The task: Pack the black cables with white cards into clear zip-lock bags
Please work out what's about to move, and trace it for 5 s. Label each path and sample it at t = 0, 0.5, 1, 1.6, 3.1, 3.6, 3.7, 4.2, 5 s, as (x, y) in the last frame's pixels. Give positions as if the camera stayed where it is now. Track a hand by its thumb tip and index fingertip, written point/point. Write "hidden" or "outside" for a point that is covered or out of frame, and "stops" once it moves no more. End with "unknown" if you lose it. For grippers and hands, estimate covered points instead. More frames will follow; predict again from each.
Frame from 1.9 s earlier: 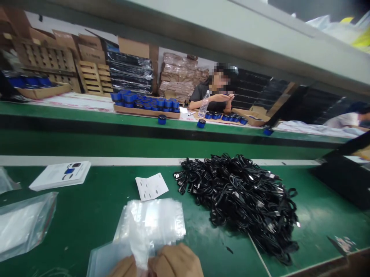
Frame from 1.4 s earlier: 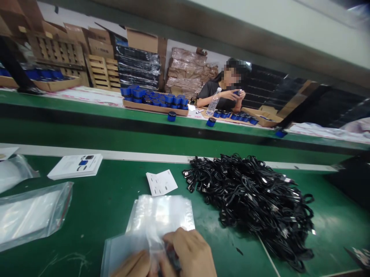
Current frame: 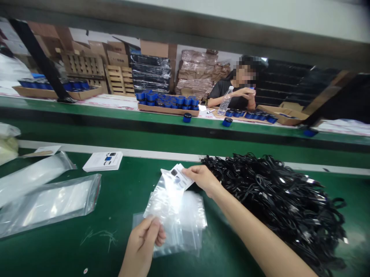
clear zip-lock bag: (164, 200) (166, 202) (152, 201) (148, 184) (166, 235) (170, 232) (169, 231) (164, 228) (169, 230)
white printed card: (180, 177) (174, 179) (170, 184) (164, 237) (164, 236) (162, 228) (162, 228) (162, 226) (163, 225)
coiled black cable: hidden hidden hidden hidden hidden hidden hidden (208, 177) (194, 240)
left hand: (159, 219)/(163, 237) (165, 218)/(167, 233) (153, 212)/(155, 227) (146, 208)/(148, 224) unknown
right hand: (181, 169)/(181, 174) (176, 173)/(176, 175) (177, 192)/(174, 183) (177, 253)/(170, 256) (188, 247)/(185, 237) (195, 231)/(191, 232) (207, 201)/(201, 198) (213, 180)/(212, 182) (202, 248)/(201, 241)

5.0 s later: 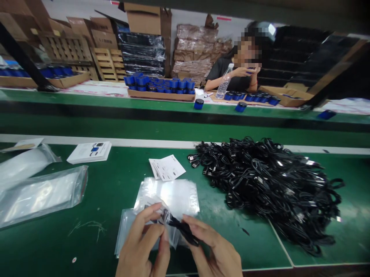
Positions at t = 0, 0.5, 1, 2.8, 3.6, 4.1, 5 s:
clear zip-lock bag: (156, 219) (160, 219) (163, 222) (169, 237) (169, 239) (170, 241) (161, 247)
white printed card: (151, 214) (150, 209) (157, 221) (168, 239) hidden hidden hidden
coiled black cable: (180, 229) (164, 219) (165, 220) (171, 239) (171, 243) (170, 246) (164, 251)
left hand: (159, 232)/(166, 237) (161, 240)/(174, 249) (164, 234)/(173, 248) (157, 222)/(156, 235) unknown
right hand: (189, 236)/(187, 230) (182, 235)/(180, 236) (178, 230)/(164, 229) (184, 215)/(188, 229) unknown

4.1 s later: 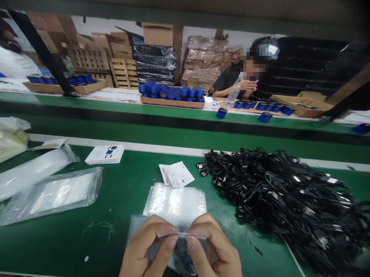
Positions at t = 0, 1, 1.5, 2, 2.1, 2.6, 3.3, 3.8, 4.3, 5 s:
clear zip-lock bag: (182, 251) (172, 256) outside hidden hidden hidden hidden hidden hidden hidden
coiled black cable: (183, 255) (175, 260) outside hidden hidden hidden hidden hidden hidden hidden
clear zip-lock bag: hidden hidden (156, 241) (169, 232) (170, 237) (173, 225) (179, 214) (171, 224) (166, 235) (162, 226)
left hand: (177, 234)/(178, 238) (166, 237)/(172, 245) outside (156, 249)/(153, 220) (167, 233)/(161, 215) (162, 216)/(157, 217) (158, 235)/(162, 239) (173, 236)/(164, 262) unknown
right hand: (190, 233)/(185, 242) (181, 248)/(171, 247) (169, 257)/(169, 223) (167, 248)/(171, 212) (166, 249)/(172, 215) (179, 226)/(179, 226) (191, 220)/(196, 233) (173, 238)/(180, 248) (167, 248)/(172, 249) (178, 249)/(162, 240)

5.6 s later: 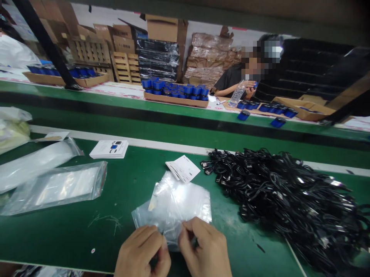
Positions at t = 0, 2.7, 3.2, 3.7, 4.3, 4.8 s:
clear zip-lock bag: (171, 232) (164, 218) (157, 211) (159, 210) (163, 210) (165, 211)
white printed card: (184, 168) (162, 221) (149, 209) (153, 207) (157, 205) (159, 206)
coiled black cable: hidden hidden hidden (211, 169) (190, 224) (181, 221)
right hand: (184, 227)/(180, 238) (187, 237)/(184, 221) (180, 226)/(173, 217) (209, 165)/(202, 158) (196, 233)/(195, 224) (193, 232)/(188, 226)

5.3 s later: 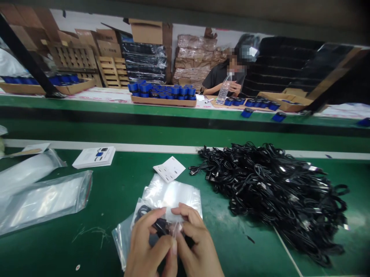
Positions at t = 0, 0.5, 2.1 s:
clear zip-lock bag: (159, 222) (163, 245) (166, 244)
white printed card: (149, 215) (160, 245) (165, 247)
coiled black cable: (159, 223) (158, 245) (165, 248)
left hand: (165, 240)/(174, 249) (170, 254)/(165, 223) (158, 222)/(156, 236)
right hand: (176, 230)/(168, 239) (173, 243)/(168, 263) (182, 221)/(185, 236)

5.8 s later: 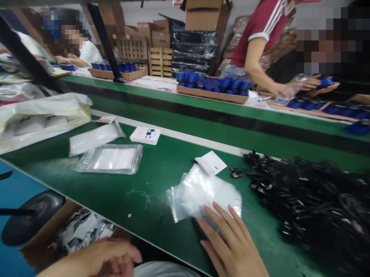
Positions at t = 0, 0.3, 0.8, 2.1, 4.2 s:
stack of clear zip-lock bags: (194, 203) (193, 208) (193, 197) (194, 191) (198, 191)
left hand: (128, 263)/(134, 244) (181, 219)/(190, 191) (181, 195)/(189, 188) (197, 175)/(193, 165) unknown
right hand: (207, 234)/(198, 219) (227, 227)/(215, 209) (241, 214)/(223, 203) (213, 202)/(214, 185) unknown

